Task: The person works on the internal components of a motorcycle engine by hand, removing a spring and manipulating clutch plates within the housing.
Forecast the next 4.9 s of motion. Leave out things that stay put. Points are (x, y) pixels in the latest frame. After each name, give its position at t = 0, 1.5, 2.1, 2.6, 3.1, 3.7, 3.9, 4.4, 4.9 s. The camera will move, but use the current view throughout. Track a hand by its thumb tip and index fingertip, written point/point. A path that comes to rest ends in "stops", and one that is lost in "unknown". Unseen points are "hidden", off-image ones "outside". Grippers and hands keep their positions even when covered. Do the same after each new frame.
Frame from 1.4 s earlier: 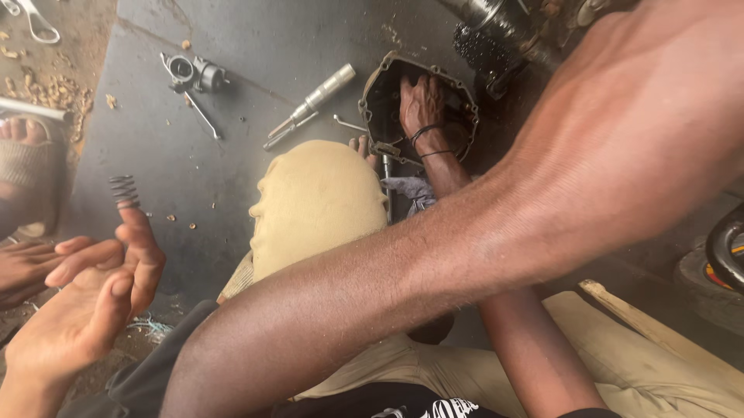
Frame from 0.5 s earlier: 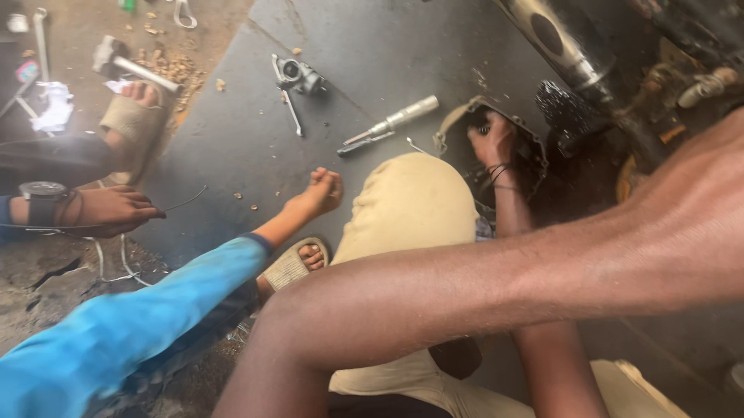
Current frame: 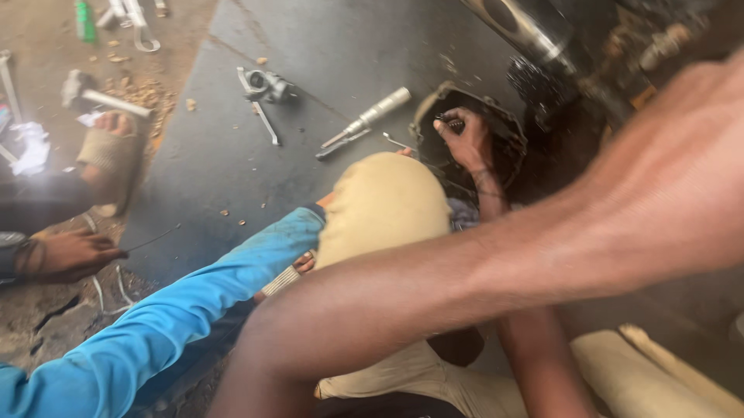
metal ring plate with holes: hidden hidden outside (689, 213) (669, 227) (659, 241) (659, 245) (664, 241) (659, 239)
bunch of dark coil springs: (451, 122) hidden hidden (691, 203) (695, 182) (681, 178) (685, 167) (683, 174) (673, 172)
left hand: outside (740, 174)/(732, 162) outside (743, 191)/(743, 171) (699, 208)/(718, 192) (685, 216)/(707, 198) (689, 224)/(703, 205) (686, 227)/(711, 211) (686, 226)/(708, 210)
right hand: (440, 124)/(449, 120) (440, 138)/(443, 138) (465, 173)/(462, 163) outside/(732, 180) outside/(736, 164) outside/(739, 147) outside/(742, 142) outside/(723, 155) outside/(712, 149)

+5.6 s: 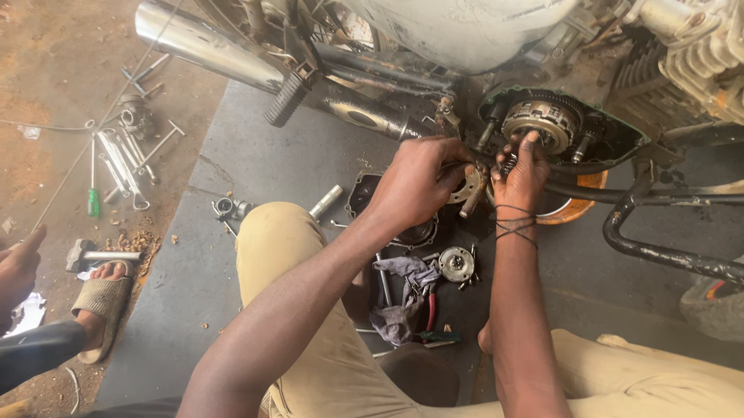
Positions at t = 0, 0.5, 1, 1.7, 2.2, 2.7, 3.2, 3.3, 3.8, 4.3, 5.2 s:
metal ring plate with holes: (460, 182) (453, 174) (504, 174) (518, 167) (522, 161) (518, 162) (517, 164) (518, 163) (516, 164) hidden hidden
bunch of dark coil springs: (508, 164) (509, 164) (521, 173) (528, 180) (525, 178) (541, 179) (510, 188) (507, 186) (531, 180) (530, 178) (534, 173)
left hand: (468, 171)/(471, 157) (453, 156)/(455, 150) (503, 159)/(508, 152) (521, 157)/(525, 145) (523, 150)/(532, 139) (525, 146)/(532, 138) (524, 148)/(529, 139) (527, 149)/(530, 138) (525, 147)/(530, 139) (522, 146)/(532, 137) (526, 141)/(522, 135)
right hand: (535, 134)/(517, 139) (538, 134)/(522, 139) (539, 139)/(530, 145) (547, 146)/(534, 154) (544, 142)/(532, 153) (538, 156)/(535, 160) (543, 167)/(524, 167) (535, 162)/(523, 162) (529, 153)/(520, 160) (528, 153)/(526, 152) (535, 149)/(527, 152)

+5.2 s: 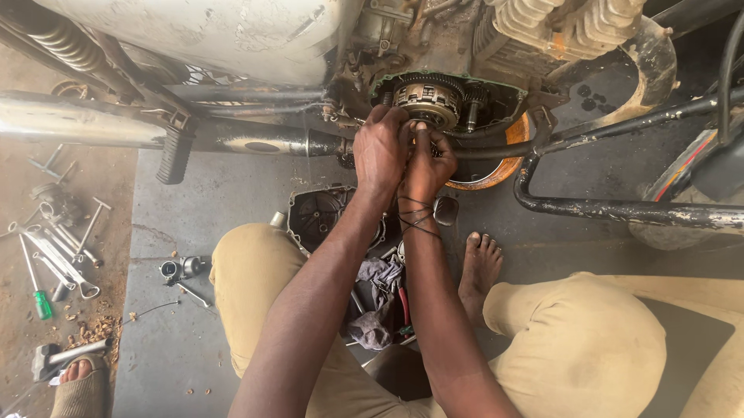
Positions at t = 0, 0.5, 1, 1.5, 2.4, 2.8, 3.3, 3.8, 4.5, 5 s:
bunch of dark coil springs: (431, 146) (428, 149) (419, 151) (410, 152) (414, 156) (412, 153) (409, 150) (412, 154) hidden hidden
left hand: (407, 122)/(401, 117) (403, 124)/(401, 119) (401, 126)/(401, 119) (396, 128)/(400, 118) (395, 136)/(399, 122) (396, 132)/(396, 126) (396, 134)/(396, 124) (392, 131)/(396, 122) stops
right hand: (423, 124)/(418, 129) (419, 126)/(414, 130) (418, 130)/(409, 134) (423, 132)/(411, 130) (429, 137)/(416, 134) (420, 130)/(408, 132) (424, 131)/(412, 130) (426, 134)/(411, 130) (417, 125)/(407, 121) (417, 125)/(406, 117)

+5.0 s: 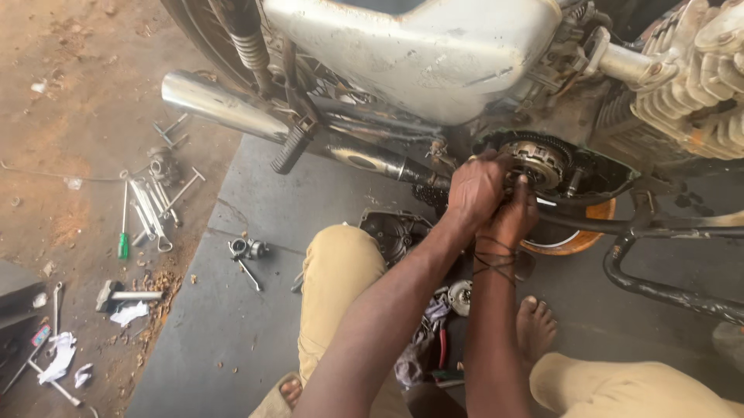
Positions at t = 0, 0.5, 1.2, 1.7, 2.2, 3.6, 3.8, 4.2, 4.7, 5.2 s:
bunch of dark coil springs: hidden hidden hidden (522, 223) (518, 229) (540, 215) (544, 213) (523, 210) (520, 214) (514, 219)
left hand: (500, 172)/(509, 160) (501, 175)/(508, 162) (505, 179)/(518, 165) (509, 173)/(513, 171) (503, 173)/(515, 168) (500, 181)/(515, 168) (499, 181)/(514, 168) (508, 184)/(517, 167) (507, 188)/(522, 166) (503, 173)/(514, 166)
right hand: (526, 178)/(515, 168) (525, 181)/(511, 170) (529, 183)/(513, 177) (543, 207)/(539, 203) (542, 207)/(537, 200) (536, 194)/(538, 200) (542, 187)/(542, 196) (538, 191)/(530, 198) (539, 194)/(530, 201) (541, 211)/(536, 207)

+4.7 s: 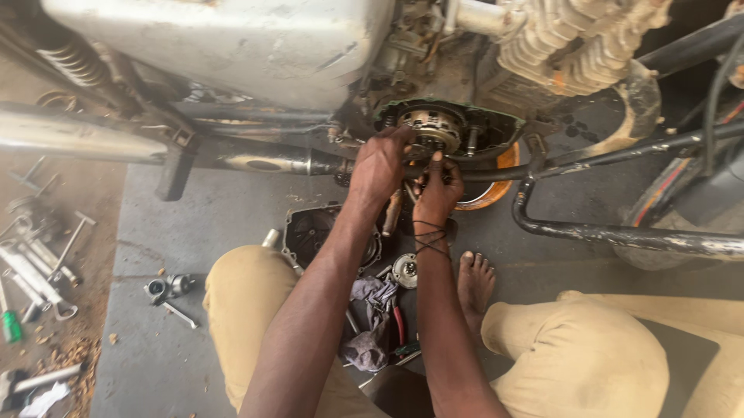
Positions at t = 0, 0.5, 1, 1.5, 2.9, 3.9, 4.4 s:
bunch of dark coil springs: (428, 179) (427, 184) (413, 185) (416, 189) (415, 181) (411, 191) (413, 179)
left hand: (403, 160)/(409, 133) (393, 147)/(402, 136) (384, 147)/(399, 137) (390, 149)/(401, 135) (402, 159)/(400, 138) (390, 146)/(403, 134) (391, 150)/(406, 132)
right hand: (438, 155)/(434, 164) (448, 168)/(443, 166) (422, 163)/(419, 168) (423, 164)/(425, 165) (423, 160)/(427, 162) (413, 178)/(424, 168) (420, 170)/(417, 172)

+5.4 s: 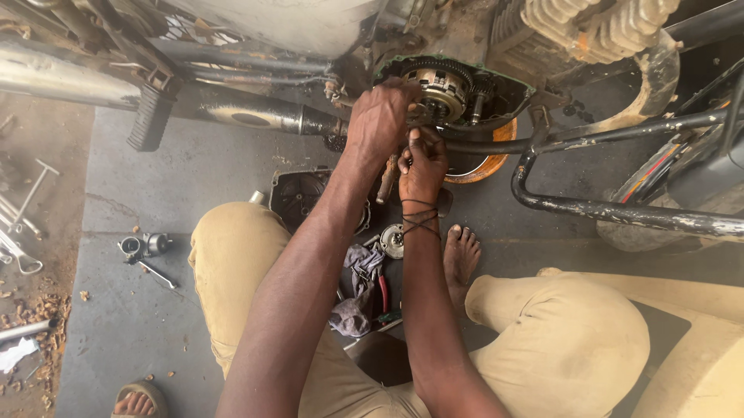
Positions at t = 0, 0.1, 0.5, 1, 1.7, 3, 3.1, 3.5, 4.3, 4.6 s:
metal ring plate with holes: (416, 115) (415, 118) (411, 114) (413, 118) (409, 123) (414, 119) (416, 119) (416, 114) (415, 130) (418, 135)
left hand: (402, 108)/(419, 93) (404, 108)/(420, 94) (398, 108)/(420, 94) (396, 112)/(418, 98) (394, 107)/(411, 97) (401, 108)/(417, 98) (402, 108)/(418, 98) (404, 108)/(415, 96) (395, 113)/(408, 104) (405, 115)/(409, 113)

